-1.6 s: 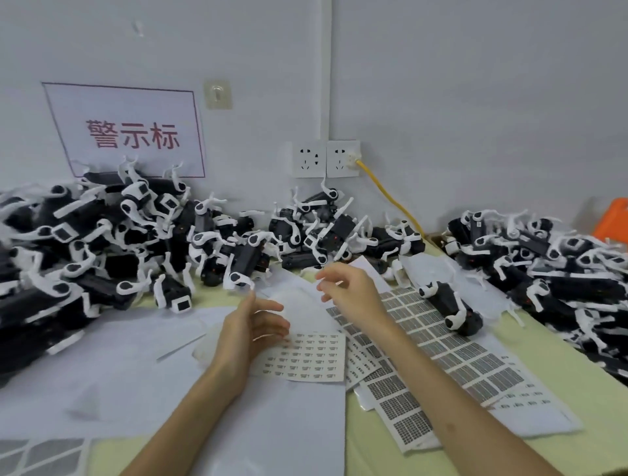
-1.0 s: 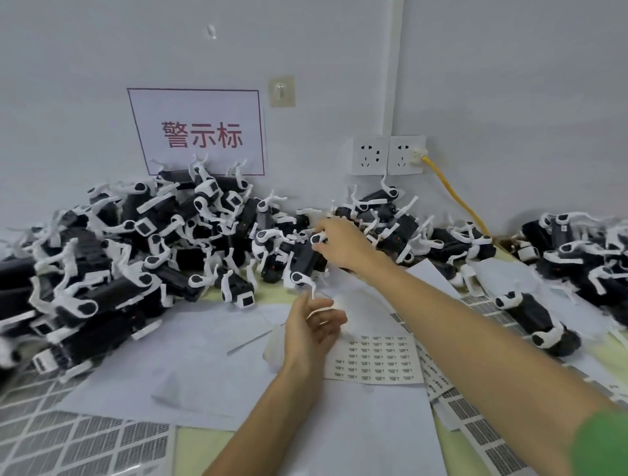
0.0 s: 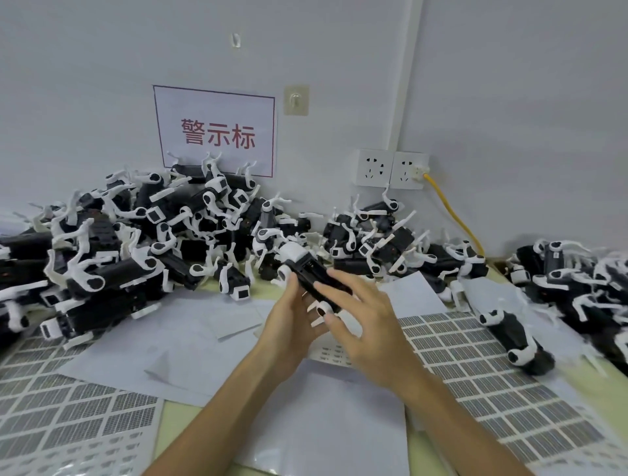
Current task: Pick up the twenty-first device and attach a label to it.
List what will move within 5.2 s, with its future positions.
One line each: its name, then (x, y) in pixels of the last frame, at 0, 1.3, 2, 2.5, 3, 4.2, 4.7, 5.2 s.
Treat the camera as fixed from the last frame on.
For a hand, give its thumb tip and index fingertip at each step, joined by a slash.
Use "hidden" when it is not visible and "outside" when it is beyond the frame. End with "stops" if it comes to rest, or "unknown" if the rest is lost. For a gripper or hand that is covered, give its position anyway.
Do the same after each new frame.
black and white robot dog toy: (314, 278) (297, 287) (297, 287) (311, 295) (306, 294) (314, 296) stops
small white label sheet: (332, 351) (339, 365) (340, 366) (343, 363) (342, 369) (333, 367) stops
left hand: (299, 273)/(329, 274) (290, 276)/(308, 298) (290, 276)/(310, 296) (299, 280)/(324, 294) (293, 280)/(316, 292) (296, 277)/(334, 301) (295, 277)/(327, 301) (299, 278)/(329, 304)
right hand: (327, 309)/(317, 279) (350, 336)/(327, 333) (337, 352)/(327, 344) (338, 352)/(330, 333) (348, 352)/(343, 341) (340, 345)/(331, 336) (338, 345)/(327, 336) (339, 347)/(332, 346)

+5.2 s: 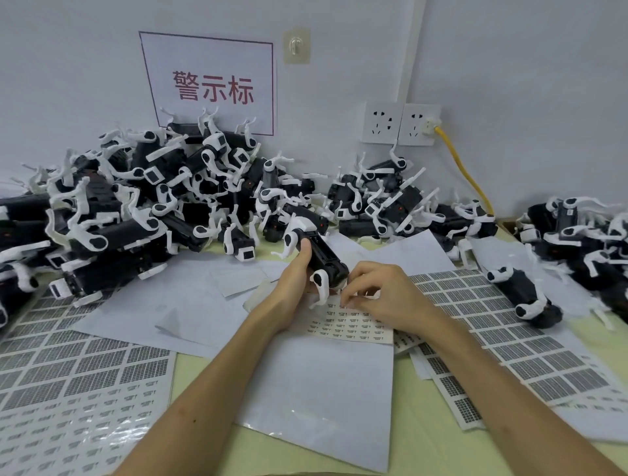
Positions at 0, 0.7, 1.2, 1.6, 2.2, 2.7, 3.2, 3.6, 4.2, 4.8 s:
black and white robot dog toy: (320, 255) (309, 245) (315, 243) (307, 236) (316, 242) (312, 239) (313, 237) (339, 230) (355, 249) (340, 268)
small white label sheet: (339, 320) (361, 312) stops
left hand: (304, 237)/(335, 263) (293, 230)/(331, 251) (299, 230)/(333, 241) (291, 228)/(324, 230) (305, 231)/(336, 238) (300, 230)/(320, 237) (304, 231)/(333, 234) (325, 234)/(352, 249) (347, 255)/(348, 237) (347, 268)/(347, 264)
right hand: (345, 304)/(338, 303) (361, 269)/(348, 258) (353, 275)/(351, 247) (355, 262)/(355, 263) (357, 263)/(357, 262) (357, 260)/(355, 264) (352, 251)/(366, 230) (357, 244)/(381, 215) (392, 220)/(397, 207) (384, 234)/(378, 236)

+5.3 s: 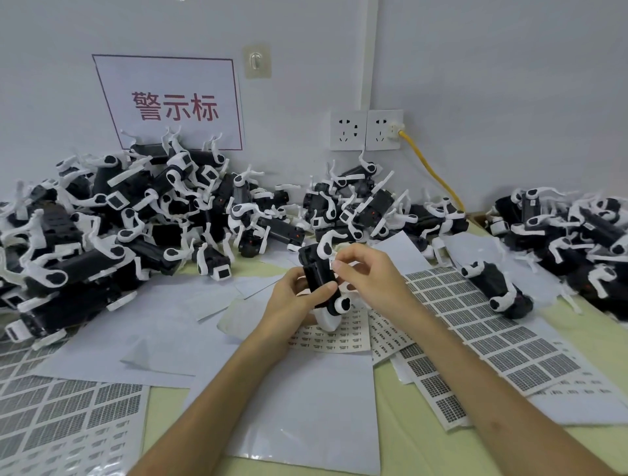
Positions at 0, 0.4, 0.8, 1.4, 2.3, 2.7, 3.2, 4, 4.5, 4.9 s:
black and white robot dog toy: (321, 280) (321, 280) (321, 281) (321, 281) (330, 293) (327, 291) (329, 290) (321, 283) (405, 196) (568, 174)
left hand: (333, 284)/(324, 273) (337, 287)/(322, 272) (339, 288)/(322, 272) (330, 281)/(329, 269) (335, 290)/(344, 278) (332, 287)/(345, 281) (335, 287)/(345, 284) (304, 261)/(333, 280) (277, 259)/(308, 276) (286, 260)/(312, 279)
right hand: (334, 262)/(333, 266) (331, 263)/(333, 269) (331, 262)/(334, 269) (334, 262)/(333, 273) (332, 274)/(333, 281) (334, 273)/(342, 286) (332, 274)/(341, 290) (345, 276)/(332, 256) (433, 209)/(414, 209) (391, 247)/(383, 244)

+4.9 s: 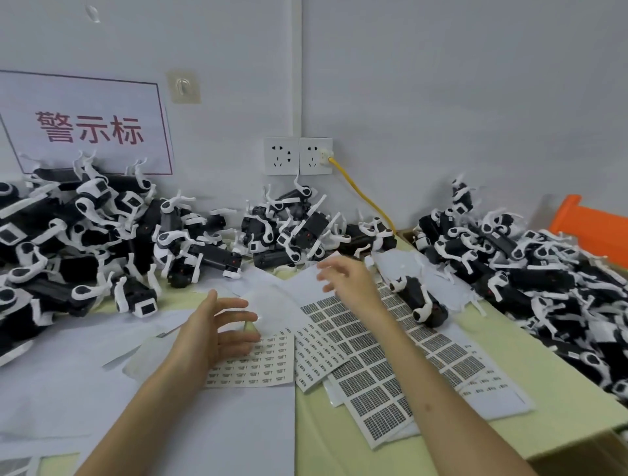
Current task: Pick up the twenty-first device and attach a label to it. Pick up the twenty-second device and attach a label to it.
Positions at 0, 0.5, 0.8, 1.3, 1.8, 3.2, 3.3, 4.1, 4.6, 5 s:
black and white robot dog toy: (134, 295) (134, 295) (124, 290) (141, 299) (178, 249) (303, 273) (302, 273) (293, 276) stops
small white label sheet: (240, 361) (227, 348) (222, 345) (222, 344) (227, 335) (232, 346) (231, 345) (224, 346) stops
left hand: (216, 289)/(246, 307) (225, 294)/(240, 303) (152, 289)/(112, 275) (141, 281)/(148, 298) (128, 249)/(161, 252) (239, 333)/(244, 314) (238, 327)/(243, 316) (240, 319)/(257, 313) (243, 318)/(255, 316) (240, 323)/(256, 317)
right hand: (323, 269)/(316, 266) (256, 356)/(247, 330) (266, 348)/(254, 327) (261, 344)/(254, 328) (259, 309)/(257, 276) (299, 286)/(306, 263) (303, 284)/(305, 258) (248, 319)/(256, 305) (253, 318)/(259, 319) (261, 319)/(262, 327)

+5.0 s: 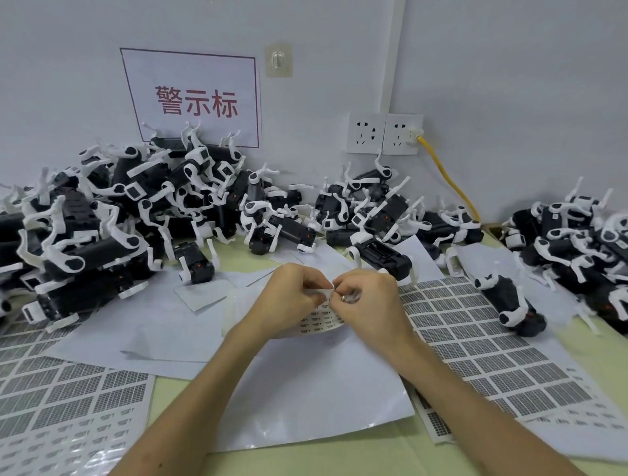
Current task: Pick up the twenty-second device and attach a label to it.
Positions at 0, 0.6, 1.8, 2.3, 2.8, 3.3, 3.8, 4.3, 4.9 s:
black and white robot dog toy: (383, 258) (383, 258) (383, 258) (384, 255) (383, 248) (336, 242) (330, 263) (335, 275) (339, 280)
left hand: (315, 295)/(331, 292) (317, 280)/(325, 281) (334, 270)/(348, 268) (321, 276)/(330, 268) (327, 278)/(321, 247) (333, 262)/(326, 231) (340, 265)/(339, 265) (352, 278)/(343, 276) (355, 285)/(343, 277)
right hand: (337, 295)/(337, 302) (346, 272)/(344, 275) (348, 268)/(349, 267) (369, 251)/(382, 243) (376, 259)/(403, 222) (338, 270)/(362, 226) (388, 238)/(380, 247) (345, 263)/(345, 269) (349, 263)/(346, 269)

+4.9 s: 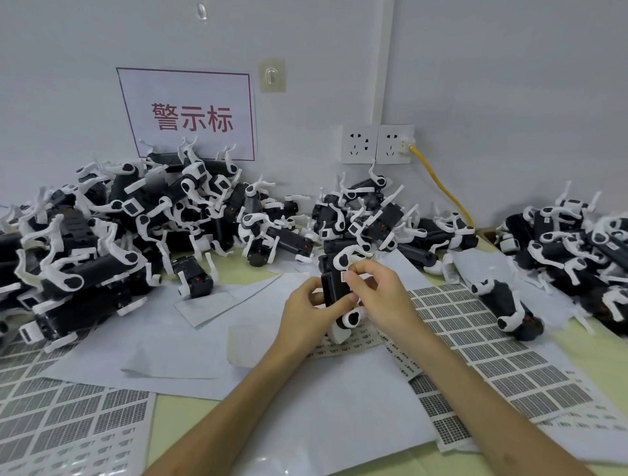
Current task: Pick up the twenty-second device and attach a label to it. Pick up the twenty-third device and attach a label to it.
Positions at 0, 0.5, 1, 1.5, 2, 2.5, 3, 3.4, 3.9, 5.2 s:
black and white robot dog toy: (338, 291) (337, 291) (337, 290) (343, 294) (333, 286) (347, 296) (587, 198) hidden hidden hidden
black and white robot dog toy: (193, 276) (193, 276) (193, 276) (193, 276) (193, 276) (193, 276) (193, 276) (193, 276) (181, 270) (331, 246)
small white label sheet: (324, 345) (324, 345) (324, 345) (324, 345) (324, 345) (324, 345) (324, 345) (315, 335) (313, 323) (326, 315)
left hand: (354, 295)/(341, 287) (355, 297)/(340, 289) (355, 294)/(343, 283) (355, 305)/(356, 287) (338, 272)/(348, 290) (301, 262)/(340, 295) (309, 268)/(338, 294) (298, 269)/(312, 275) (191, 269)/(166, 267) (319, 257)/(327, 257)
right hand: (347, 273)/(344, 279) (346, 272)/(347, 278) (344, 271)/(356, 292) (348, 283)/(353, 297) (363, 263)/(373, 288) (375, 282)/(365, 268) (449, 228)/(447, 215) (342, 329)/(334, 320) (344, 325)/(340, 322) (334, 277)/(351, 233)

